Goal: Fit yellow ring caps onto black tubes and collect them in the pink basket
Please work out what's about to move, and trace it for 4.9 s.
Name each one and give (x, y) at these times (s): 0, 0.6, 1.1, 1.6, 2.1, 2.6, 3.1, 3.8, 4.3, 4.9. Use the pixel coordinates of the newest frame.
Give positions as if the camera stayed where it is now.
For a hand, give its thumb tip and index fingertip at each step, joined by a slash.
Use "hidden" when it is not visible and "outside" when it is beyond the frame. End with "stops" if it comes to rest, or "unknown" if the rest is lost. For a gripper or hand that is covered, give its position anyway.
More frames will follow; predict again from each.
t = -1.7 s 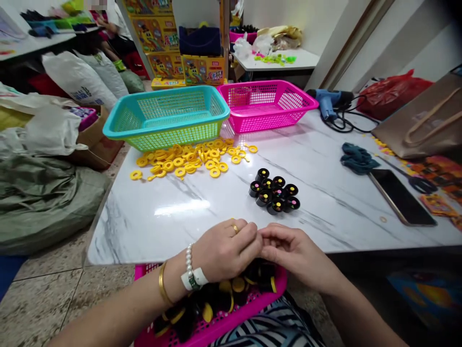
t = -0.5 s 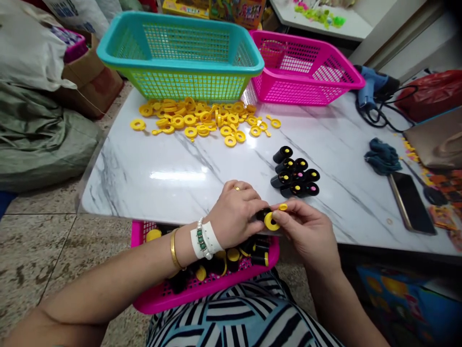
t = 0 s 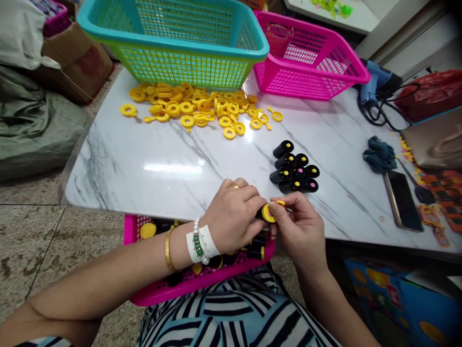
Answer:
black tube with pink dot: (262, 213) (262, 209) (268, 217) (266, 225) hidden hidden hidden hidden hidden hidden
black tube with yellow dot: (280, 175) (280, 175) (280, 175) (280, 175) (280, 175) (280, 174) (253, 201) (249, 205) (247, 208) (244, 213)
yellow ring cap: hidden hidden hidden hidden (242, 252) (289, 231) (262, 209) (256, 204) (258, 201) (247, 211)
left hand: (268, 222)/(266, 208) (271, 211)/(276, 218) (270, 212)/(280, 211) (245, 258)/(240, 245) (232, 252)/(231, 258) (282, 187)/(282, 166) (251, 210)/(255, 199) (257, 211)/(254, 204) (262, 200)/(257, 209) (250, 218)/(255, 205)
right hand: (270, 203)/(275, 206) (273, 203)/(273, 205) (280, 200)/(274, 209) (271, 222)/(261, 217) (245, 258)/(235, 243) (292, 228)/(294, 228) (272, 204)/(278, 209) (259, 193)/(267, 199) (257, 193)/(266, 196) (260, 201)/(262, 206)

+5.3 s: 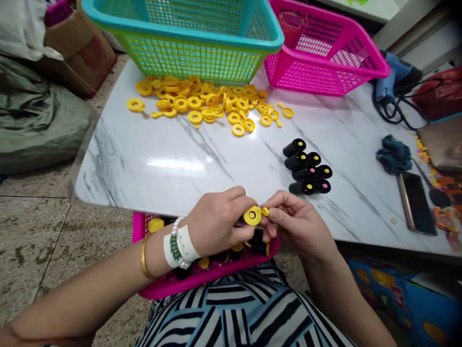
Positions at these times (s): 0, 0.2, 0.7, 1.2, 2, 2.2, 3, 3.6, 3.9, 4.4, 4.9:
black tube with yellow dot: (302, 188) (302, 188) (302, 188) (302, 188) (302, 188) (302, 188) (275, 205) (275, 207) (277, 203) (275, 210) (274, 208)
yellow ring cap: hidden hidden hidden hidden (257, 182) (302, 237) (305, 221) (282, 207) (283, 203) (284, 210) (284, 209)
left hand: (252, 225)/(254, 216) (255, 225)/(250, 218) (255, 226)/(248, 217) (236, 253)/(246, 231) (256, 189)/(249, 189) (302, 254)/(294, 250) (279, 214)/(276, 200) (290, 220)/(285, 209) (289, 217)/(286, 212) (278, 217)/(284, 215) (291, 215)/(284, 213)
right hand: (268, 213)/(266, 213) (249, 218)/(258, 211) (246, 216)/(257, 213) (265, 264)/(255, 245) (282, 250)/(275, 240) (303, 235)/(288, 229) (312, 219)/(311, 219) (289, 200)/(291, 205) (289, 198)/(291, 205) (290, 199)/(296, 207) (289, 201)/(297, 208)

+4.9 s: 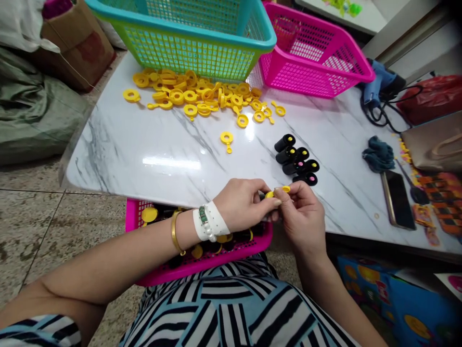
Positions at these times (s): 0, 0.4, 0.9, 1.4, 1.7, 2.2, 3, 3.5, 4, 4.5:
black tube with yellow dot: (263, 196) (265, 200) (267, 201) (256, 240) hidden hidden hidden hidden hidden hidden
black tube with yellow dot: (285, 143) (285, 143) (285, 143) (285, 143) (285, 143) (285, 143) (245, 145) (242, 197) (245, 194) (247, 198)
yellow ring cap: (272, 196) (273, 199) (273, 199) (261, 242) hidden hidden hidden hidden hidden hidden
yellow ring cap: (227, 138) (227, 138) (227, 138) (227, 138) (245, 157) (281, 196) (287, 207) (253, 197) stops
left hand: (279, 201)/(273, 201) (279, 210)/(276, 193) (272, 208)/(274, 200) (251, 231)/(260, 211) (232, 149)/(233, 143) (288, 217)/(284, 198) (248, 158)/(254, 147) (256, 206)/(251, 194) (260, 193)/(257, 198) (262, 211)/(263, 193)
right hand: (276, 187)/(285, 195) (282, 187)/(281, 195) (272, 192)/(280, 194) (258, 245)/(255, 235) (257, 244)/(253, 233) (291, 200)/(289, 193) (291, 211)/(291, 205) (254, 191)/(260, 192) (256, 188)/(261, 192) (264, 187)/(259, 190)

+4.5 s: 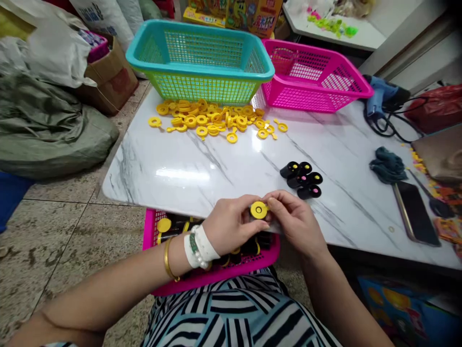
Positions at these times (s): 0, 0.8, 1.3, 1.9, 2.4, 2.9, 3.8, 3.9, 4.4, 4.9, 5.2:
black tube with yellow dot: (289, 170) (289, 170) (289, 170) (289, 170) (289, 170) (289, 168) (247, 200) (249, 197) (253, 199) (254, 209) (252, 210)
yellow ring cap: hidden hidden hidden hidden (275, 200) (283, 217) (294, 228) (273, 213) (261, 221) (263, 216) (259, 209)
left hand: (267, 224)/(267, 207) (264, 222)/(258, 213) (263, 227)/(257, 217) (210, 142)/(210, 135) (275, 206)/(272, 202) (286, 177)/(294, 161) (247, 209)/(253, 197) (249, 207)/(253, 197) (254, 208)/(255, 195) (257, 216)/(257, 206) (257, 217)/(257, 208)
right hand: (268, 202)/(264, 204) (277, 210)/(271, 201) (257, 218)/(256, 207) (246, 251)/(238, 230) (282, 233)/(288, 213) (287, 220)/(281, 212) (291, 224)/(291, 220) (282, 219)/(282, 221) (264, 226)/(258, 214) (264, 213)/(269, 211) (258, 200)/(264, 204)

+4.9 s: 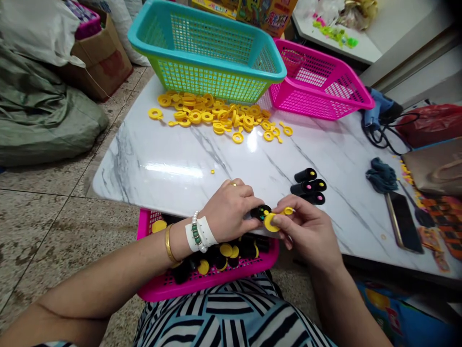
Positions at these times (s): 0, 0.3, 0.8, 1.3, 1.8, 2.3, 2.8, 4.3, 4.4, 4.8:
black tube with yellow dot: (261, 212) (258, 213) (258, 215) (259, 220) (261, 226) (263, 222) (244, 250) hidden hidden hidden
black tube with pink dot: (302, 188) (302, 188) (302, 188) (302, 188) (302, 188) (302, 188) (302, 188) (283, 203) (277, 208) (269, 216)
yellow ring cap: (272, 222) (267, 213) (267, 214) (269, 209) (267, 223) (271, 220) (237, 254) hidden hidden hidden
yellow ring cap: (238, 138) (238, 138) (238, 138) (238, 138) (238, 138) (238, 138) (238, 138) (299, 238) (291, 235) (274, 217)
left hand: (263, 220)/(264, 209) (264, 221)/(263, 212) (273, 216)/(275, 224) (272, 211)/(274, 225) (283, 245)/(272, 213) (278, 232)/(270, 220) (235, 260)/(241, 244) (283, 209)/(288, 200) (277, 214)/(283, 205) (272, 222)/(275, 212)
right hand: (274, 219)/(279, 216) (267, 204)/(272, 208) (266, 205)/(273, 209) (268, 219)/(267, 203) (279, 210)/(269, 209) (270, 216)/(270, 209) (255, 260)/(250, 251) (314, 243)/(315, 226) (307, 239)/(307, 227) (283, 210)/(283, 211)

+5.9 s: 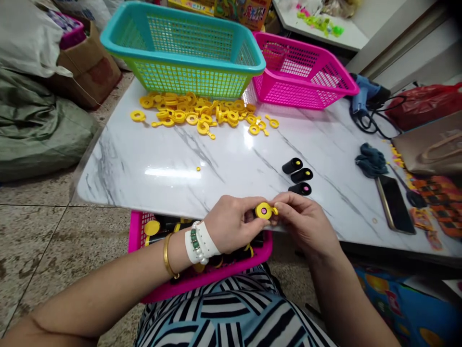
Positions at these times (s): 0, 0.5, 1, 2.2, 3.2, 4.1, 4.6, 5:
black tube with pink dot: (301, 189) (301, 189) (301, 189) (301, 189) (301, 189) (301, 189) (271, 202) (271, 203)
yellow ring cap: hidden hidden hidden hidden (219, 158) (309, 213) (292, 207) (279, 203)
yellow ring cap: hidden hidden hidden hidden (232, 147) (239, 158) stops
left hand: (267, 219)/(273, 218) (268, 222)/(260, 214) (268, 224)/(258, 213) (203, 140)/(201, 138) (219, 152)/(222, 154) (289, 200)/(286, 191) (274, 211)/(275, 201) (280, 214)/(271, 208)
right hand: (274, 206)/(271, 209) (257, 210)/(260, 204) (284, 207)/(275, 206) (264, 249)/(255, 251) (273, 231)/(267, 227) (316, 218)/(316, 217) (297, 203)/(294, 205) (284, 196)/(289, 200)

